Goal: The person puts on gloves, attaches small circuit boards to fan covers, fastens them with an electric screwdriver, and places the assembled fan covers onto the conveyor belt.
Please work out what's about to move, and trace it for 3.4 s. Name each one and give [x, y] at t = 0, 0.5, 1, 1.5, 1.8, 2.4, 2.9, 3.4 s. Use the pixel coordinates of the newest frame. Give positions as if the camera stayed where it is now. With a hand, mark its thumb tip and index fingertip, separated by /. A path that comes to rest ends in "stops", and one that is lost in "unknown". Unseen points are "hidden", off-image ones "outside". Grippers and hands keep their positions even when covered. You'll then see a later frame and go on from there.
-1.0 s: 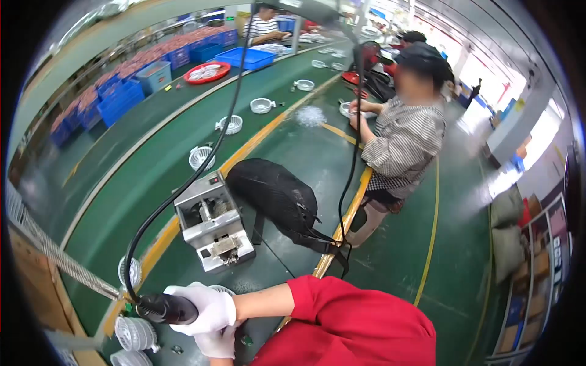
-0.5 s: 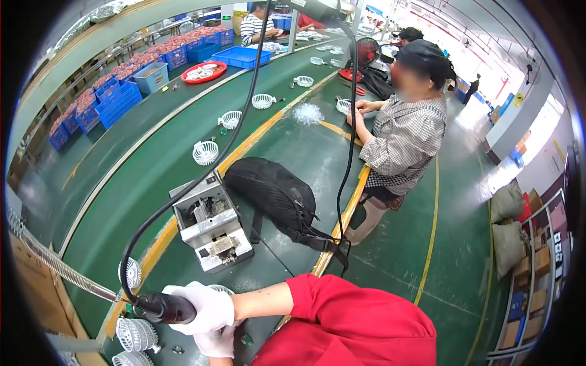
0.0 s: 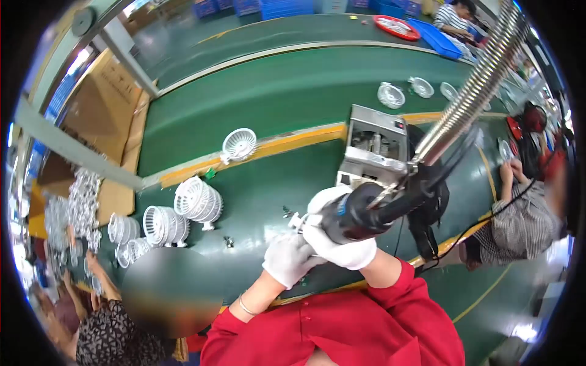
black electric screwdriver: [350, 214] [331, 221] [444, 198] [399, 190] [368, 190] [378, 197] [399, 191] [338, 218]
white round fan cover: [311, 229] [307, 215] [302, 200] [281, 143] stops
left hand: [323, 256]/[315, 242] [324, 258]/[315, 243] [306, 236]/[301, 226] [320, 258]/[313, 252] [318, 257]/[311, 251] [320, 258]/[312, 250] [324, 256]/[314, 252] [325, 254]/[314, 248]
right hand: [303, 234]/[312, 205] [297, 239]/[300, 218] [377, 194]/[392, 176] [348, 201]/[366, 178] [322, 201]/[335, 183] [331, 203]/[344, 182] [353, 197]/[365, 178] [301, 233]/[308, 217]

